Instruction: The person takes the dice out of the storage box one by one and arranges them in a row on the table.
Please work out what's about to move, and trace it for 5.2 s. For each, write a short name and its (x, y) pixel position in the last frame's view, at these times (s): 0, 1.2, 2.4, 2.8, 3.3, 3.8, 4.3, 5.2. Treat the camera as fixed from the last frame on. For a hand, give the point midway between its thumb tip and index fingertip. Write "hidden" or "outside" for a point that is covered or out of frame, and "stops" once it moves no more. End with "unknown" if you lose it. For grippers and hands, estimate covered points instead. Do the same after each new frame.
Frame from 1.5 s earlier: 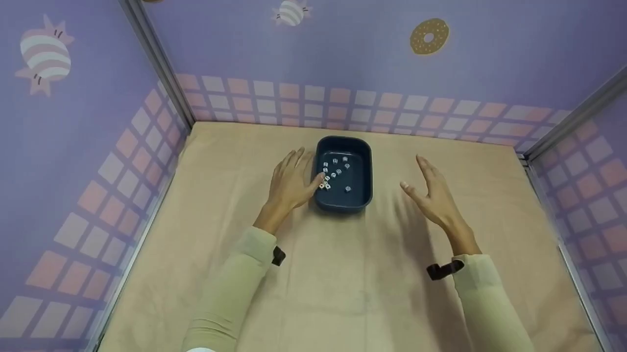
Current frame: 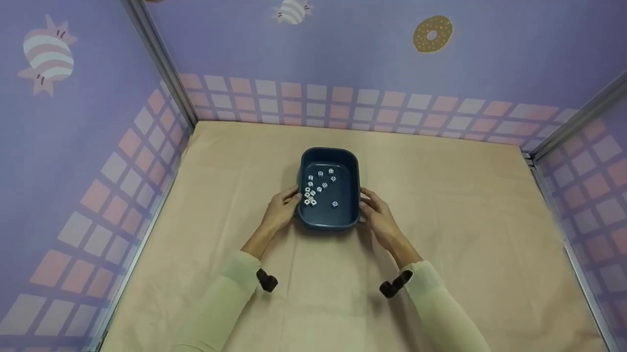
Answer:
small white die: (335, 204) (335, 204) (335, 204) (335, 204) (335, 204) (335, 204) (337, 197) (339, 188)
right hand: (356, 191) (329, 196) (327, 205) (327, 204) (327, 206) (328, 206) (329, 206) (344, 186)

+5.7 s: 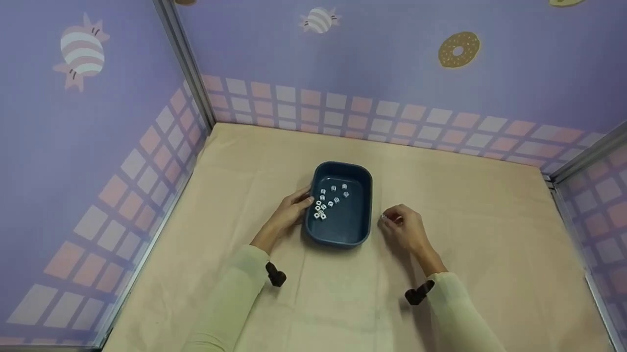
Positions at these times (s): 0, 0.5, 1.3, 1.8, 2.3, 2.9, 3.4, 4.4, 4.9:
right hand: (379, 213) (378, 219) (380, 221) (380, 220) (381, 223) (378, 208) (329, 195) (320, 209) (320, 208)

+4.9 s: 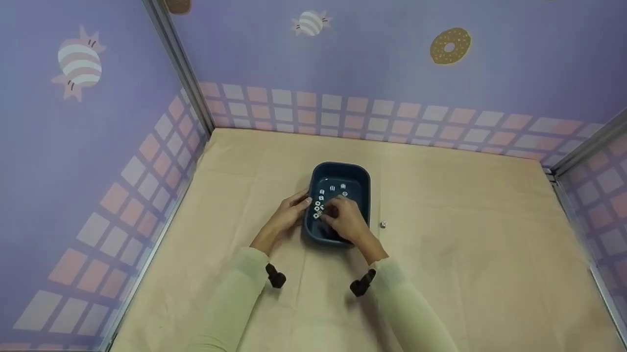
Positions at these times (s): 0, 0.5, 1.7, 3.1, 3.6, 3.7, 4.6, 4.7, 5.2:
small white die: (322, 217) (322, 217) hidden (322, 216) (321, 220) (321, 220) (321, 217) (320, 218) (366, 206)
right hand: (319, 208) (319, 210) (318, 212) (318, 214) (318, 217) (318, 217) (318, 215) (317, 215) (364, 206)

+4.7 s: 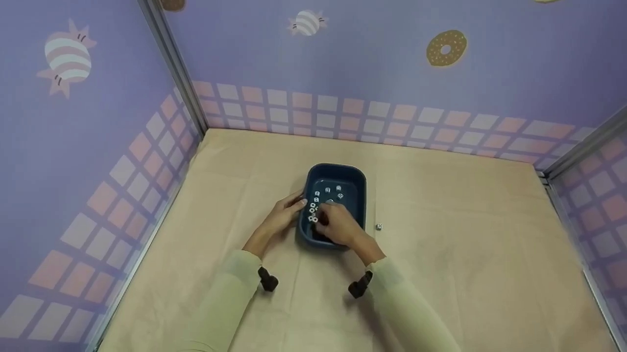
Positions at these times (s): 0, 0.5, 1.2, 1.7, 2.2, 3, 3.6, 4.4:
small white die: (315, 220) (362, 208) (385, 227) (384, 227) (384, 227) (385, 228) (385, 227) hidden
right hand: (313, 217) (360, 208) (384, 225) (378, 224) (376, 224) (376, 224) (376, 225) (380, 218)

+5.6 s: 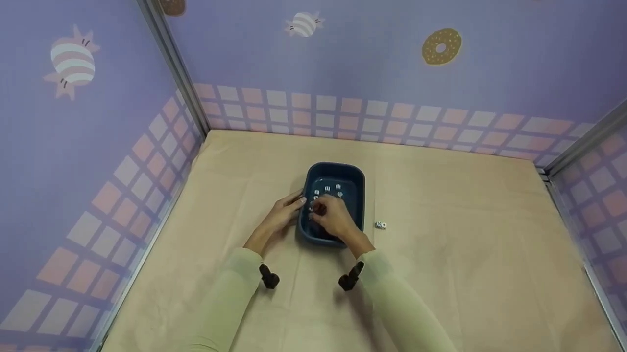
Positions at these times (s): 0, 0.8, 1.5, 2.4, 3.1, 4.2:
small white die: (311, 216) (311, 216) (318, 217) (389, 224) stops
right hand: (307, 208) (307, 212) (315, 214) (385, 222) (381, 223) (334, 188)

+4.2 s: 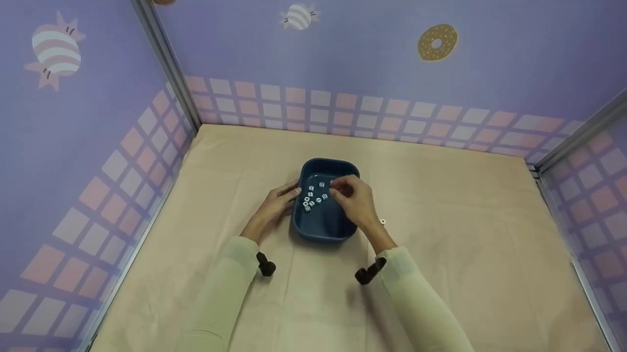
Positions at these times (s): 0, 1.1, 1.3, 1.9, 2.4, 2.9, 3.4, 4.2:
small white die: (308, 208) (308, 208) (308, 208) (308, 211) (342, 199) (390, 211) (388, 222) (387, 221)
right hand: (329, 184) (303, 205) (304, 206) (304, 207) (338, 198) (386, 208) (384, 220) (380, 217)

